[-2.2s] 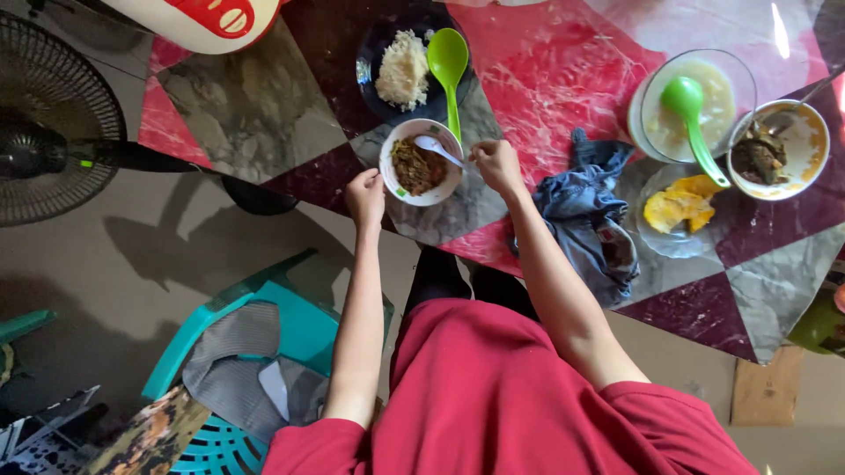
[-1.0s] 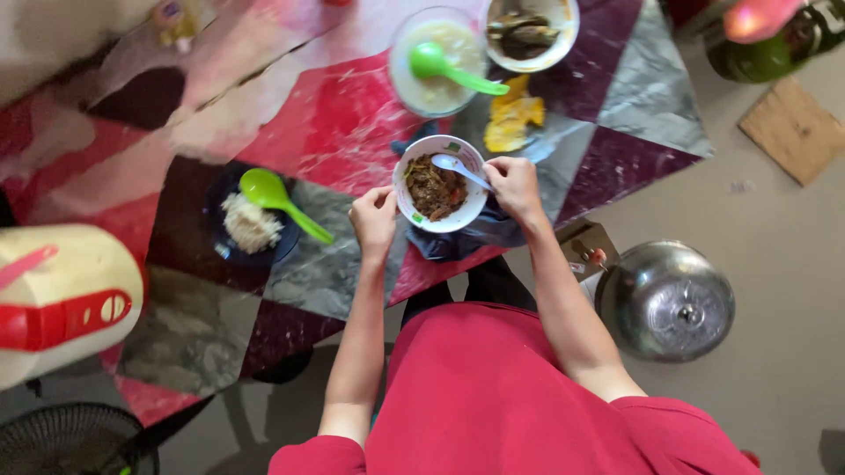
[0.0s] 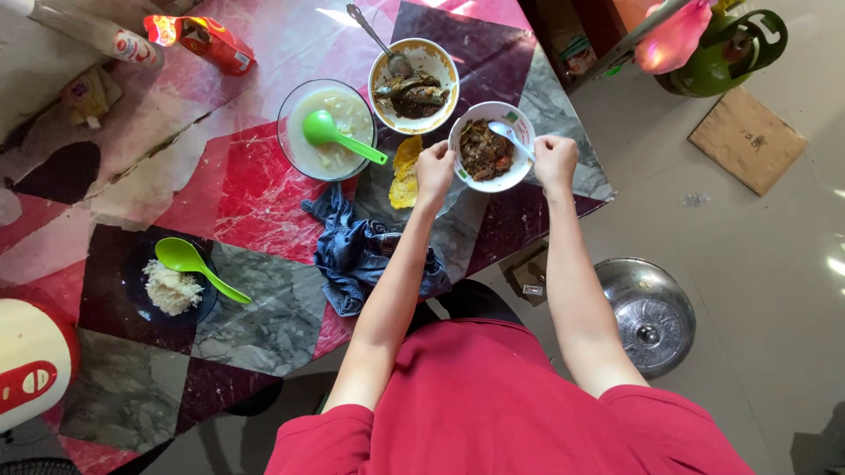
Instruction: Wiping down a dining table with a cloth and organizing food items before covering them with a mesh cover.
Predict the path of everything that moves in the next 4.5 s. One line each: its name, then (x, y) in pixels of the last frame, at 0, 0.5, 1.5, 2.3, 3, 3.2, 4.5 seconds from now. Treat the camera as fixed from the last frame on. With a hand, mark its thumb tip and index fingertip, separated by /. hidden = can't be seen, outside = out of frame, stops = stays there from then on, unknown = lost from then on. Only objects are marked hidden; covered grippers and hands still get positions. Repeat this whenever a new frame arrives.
white bowl of brown food with small spoon: (491, 146) (495, 127) (511, 131) stops
blue glass plate of rice with green spoon: (172, 280) (172, 280) (172, 280) (172, 280) (170, 278) (161, 287) (394, 260)
blue wiping cloth: (363, 253) (363, 253) (354, 249) (309, 278) (317, 294) stops
left hand: (452, 150)/(456, 140) (457, 133)/(458, 125) (267, 301)/(263, 293) (196, 351)/(194, 345) (176, 321)/(180, 315) (158, 330)/(166, 325) (367, 323)/(363, 322)
right hand: (539, 138)/(538, 140) (540, 110)/(538, 112) (348, 278)/(340, 249) (264, 331)/(267, 316) (201, 258)/(206, 256) (200, 265)/(204, 263) (440, 291)/(441, 284)

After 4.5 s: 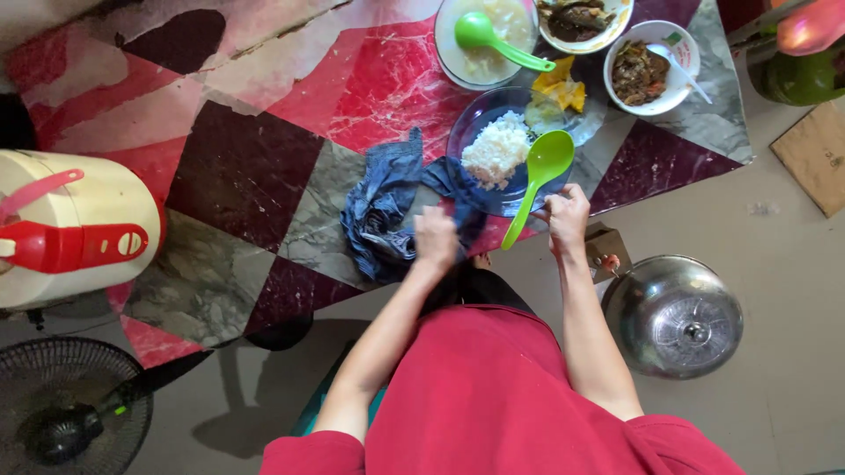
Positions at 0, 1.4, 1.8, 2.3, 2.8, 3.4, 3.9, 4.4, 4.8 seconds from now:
blue glass plate of rice with green spoon: (508, 152) (443, 136) (426, 104) stops
blue wiping cloth: (393, 211) (345, 180) (340, 185) (354, 186) (362, 163) (373, 94) (374, 56) (338, 17) (277, 55)
left hand: (449, 228)/(446, 227) (396, 201)/(385, 178) (358, 196)/(355, 176) (333, 218)/(317, 183) (329, 169)/(327, 139) (341, 85)/(351, 50) (339, 36)/(352, 2) (285, 4)/outside (226, 53)/(201, 19)
right hand: (549, 193)/(551, 187) (474, 178)/(477, 173) (467, 178)/(477, 173) (332, 206)/(338, 180) (346, 161)/(355, 139) (359, 77)/(376, 57) (356, 29)/(376, 12) outside (226, 30)/(214, 4)

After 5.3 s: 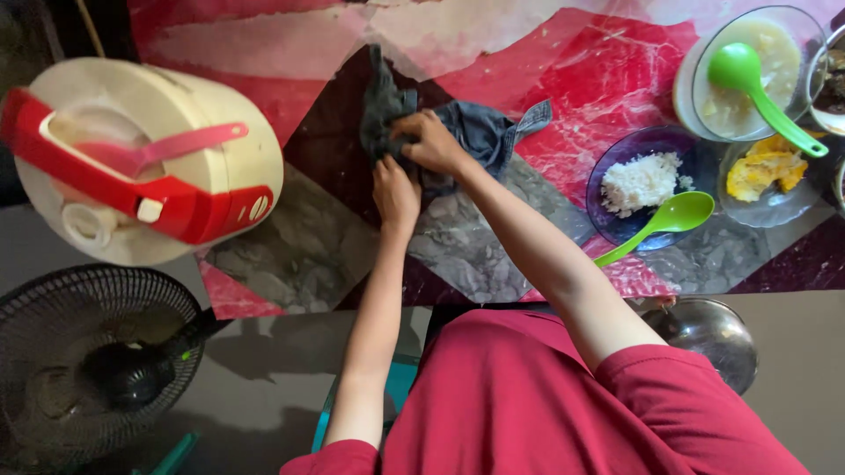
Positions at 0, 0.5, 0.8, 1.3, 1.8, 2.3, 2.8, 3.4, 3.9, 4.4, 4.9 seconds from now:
blue wiping cloth: (442, 132) (442, 193) (431, 157) (407, 71) (365, 46) (377, 76) (431, 192) (439, 211) (384, 146) (390, 245) (418, 257)
left hand: (410, 167)/(392, 157) (418, 219)/(409, 210) (400, 162)/(394, 139) (362, 97)/(338, 74) (367, 149)/(340, 128) (360, 199)/(349, 184) (390, 222)/(378, 205) (382, 248)/(376, 235) (327, 311)/(322, 302) (353, 300)/(352, 302) (376, 279)/(381, 283)
right hand: (406, 153)/(395, 139) (414, 212)/(412, 189) (408, 148)/(412, 126) (342, 69)/(358, 29) (302, 80)/(278, 54) (329, 146)/(309, 128) (386, 248)/(376, 226) (436, 227)/(440, 190) (327, 171)/(318, 135) (371, 304)/(357, 288) (397, 311)/(379, 293)

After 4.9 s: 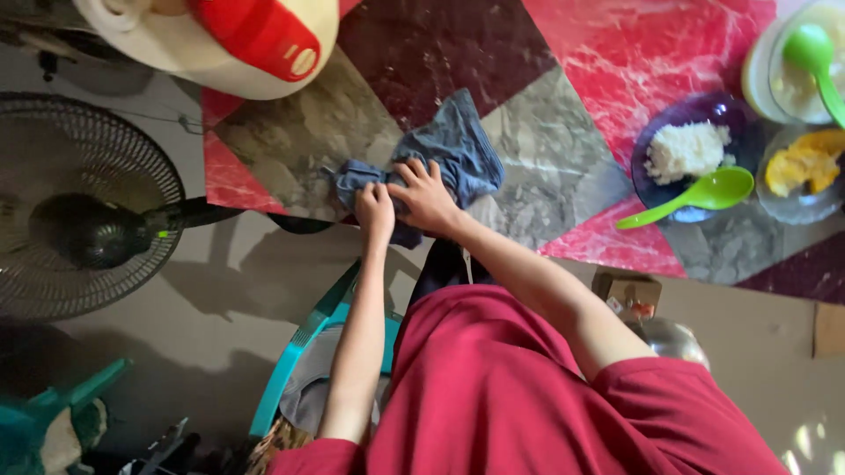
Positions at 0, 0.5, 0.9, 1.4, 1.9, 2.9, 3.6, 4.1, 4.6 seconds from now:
blue wiping cloth: (433, 165) (496, 181) (586, 237) (554, 207) (480, 143) outside (632, 20) (603, 56) (549, 109)
left hand: (379, 182)/(381, 191) (475, 180)/(469, 185) (585, 250)/(576, 244) (503, 179)/(497, 175) (414, 127)/(390, 101) outside (619, 16)/outside (542, 63)/(583, 39) (487, 123)/(519, 103)
right hand: (397, 214)/(385, 186) (478, 220)/(483, 187) (566, 259)/(589, 249) (486, 205)/(505, 179) (400, 117)/(406, 91) outside outside/(715, 4) (606, 28)/(642, 13) (523, 117)/(558, 83)

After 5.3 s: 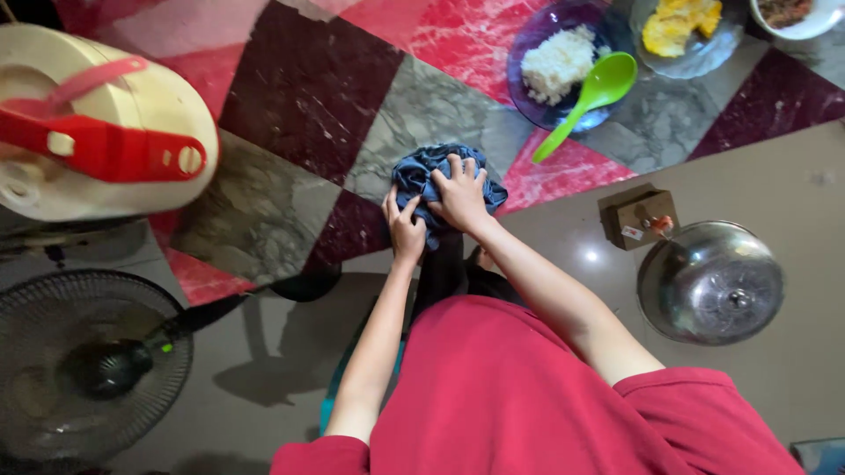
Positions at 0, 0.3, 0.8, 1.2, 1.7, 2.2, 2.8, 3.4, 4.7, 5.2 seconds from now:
blue wiping cloth: (446, 182) (476, 214) (412, 146) (387, 106) (360, 69) (379, 176) (398, 193) (402, 125) (445, 31) (444, 98)
left hand: (416, 214)/(420, 195) (453, 244)/(460, 228) (378, 184)/(368, 165) (382, 134)/(359, 109) (341, 110)/(330, 93) (341, 204)/(339, 205) (367, 209)/(363, 206) (428, 154)/(391, 111) (450, 78)/(461, 14) (466, 137)/(455, 88)
right hand: (430, 204)/(434, 173) (468, 235)/(475, 212) (396, 164)/(403, 133) (370, 93)/(379, 68) (324, 67)/(315, 37) (330, 206)/(331, 200) (363, 210)/(355, 198) (380, 107)/(382, 61) outside (457, 81)/(460, 49)

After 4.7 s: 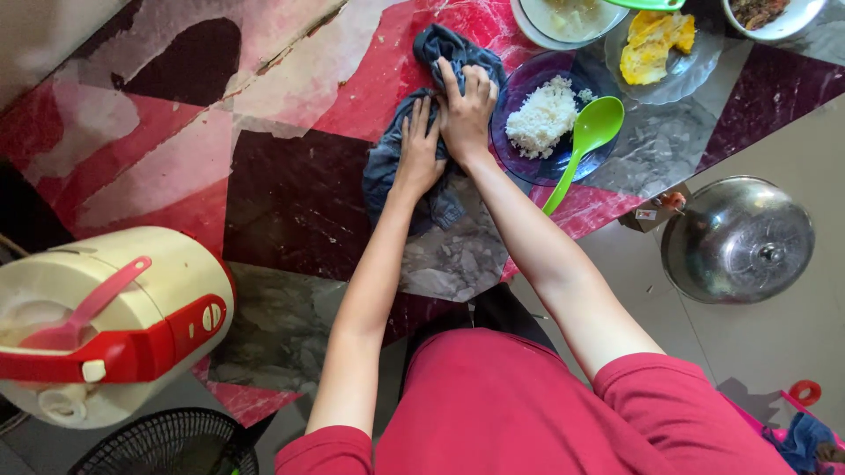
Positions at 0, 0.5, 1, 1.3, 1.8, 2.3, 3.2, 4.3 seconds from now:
blue wiping cloth: (429, 125) (445, 188) (476, 253) (480, 272) (430, 276) (336, 278) (383, 321) (802, 246)
left hand: (444, 160)/(440, 104) (475, 213)/(453, 174) (506, 271)/(486, 237) (497, 298)/(494, 273) (441, 307)/(422, 290) (344, 289)/(311, 281) (411, 344)/(393, 341) (773, 267)/(804, 249)
right hand: (439, 94)/(443, 58) (454, 172)/(450, 147) (488, 241)/(483, 221) (492, 270)/(486, 249) (425, 273)/(418, 252) (299, 274)/(277, 262) (390, 350)/(365, 344) (786, 251)/(794, 248)

